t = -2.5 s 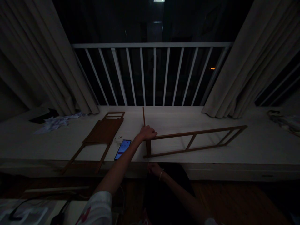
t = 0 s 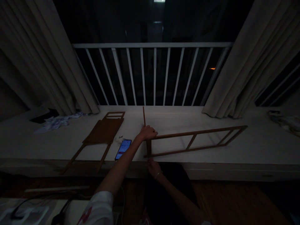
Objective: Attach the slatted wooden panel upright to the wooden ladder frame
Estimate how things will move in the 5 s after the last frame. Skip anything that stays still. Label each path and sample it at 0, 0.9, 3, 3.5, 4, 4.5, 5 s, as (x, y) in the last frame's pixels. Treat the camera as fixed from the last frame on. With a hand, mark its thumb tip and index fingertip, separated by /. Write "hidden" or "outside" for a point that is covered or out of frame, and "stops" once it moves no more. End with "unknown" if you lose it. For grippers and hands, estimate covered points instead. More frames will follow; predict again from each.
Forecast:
right hand: (148, 166)/(148, 162) (148, 162)/(148, 167) (150, 164)/(150, 166) (147, 162)/(145, 168) (148, 167)/(149, 167) (148, 166)/(148, 167) (149, 164)/(149, 169)

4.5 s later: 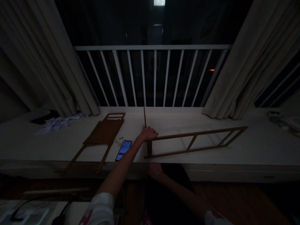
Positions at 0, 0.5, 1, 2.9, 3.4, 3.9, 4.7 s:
right hand: (149, 167)/(149, 168) (149, 164)/(149, 170) (148, 167)/(150, 171) (148, 161)/(147, 170) (148, 168)/(150, 167) (149, 169)/(148, 169) (149, 163)/(150, 170)

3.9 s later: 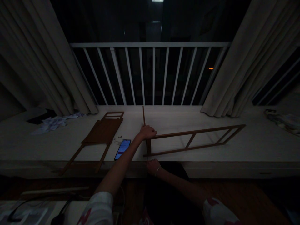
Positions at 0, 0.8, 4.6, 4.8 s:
right hand: (148, 168)/(147, 168) (148, 162)/(149, 169) unknown

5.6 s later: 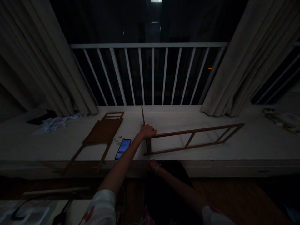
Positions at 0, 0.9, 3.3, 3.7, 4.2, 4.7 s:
left hand: (156, 131)/(153, 132) (156, 131)/(153, 132) (155, 130)/(152, 132) (156, 132)/(153, 133) (162, 132)/(155, 134) (162, 133)/(155, 134)

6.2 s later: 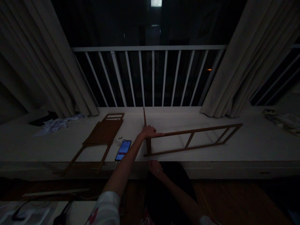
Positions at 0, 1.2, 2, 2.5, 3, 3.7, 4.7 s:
wooden ladder frame: (190, 139) (190, 139) (191, 140) (190, 140) (191, 141) (191, 141) (195, 143)
small metal hex key: (150, 159) (150, 161) (150, 161) (150, 161) (145, 171) (180, 128) (175, 134)
right hand: (148, 162)/(149, 167) (150, 161)/(150, 166) (150, 161)/(150, 165) (150, 161)/(150, 166) (146, 170)/(145, 176) (180, 137)/(175, 133) (175, 136)/(175, 136)

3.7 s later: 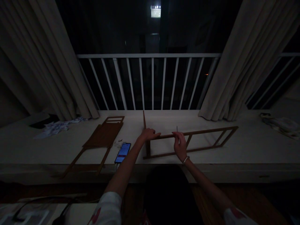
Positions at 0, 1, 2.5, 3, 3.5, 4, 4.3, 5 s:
small metal hex key: (177, 129) (173, 135) (153, 165) (151, 166) stops
right hand: (177, 138)/(173, 134) (173, 137)/(173, 137) (156, 173)/(151, 169) (151, 171)/(147, 169) (151, 170)/(147, 169) unknown

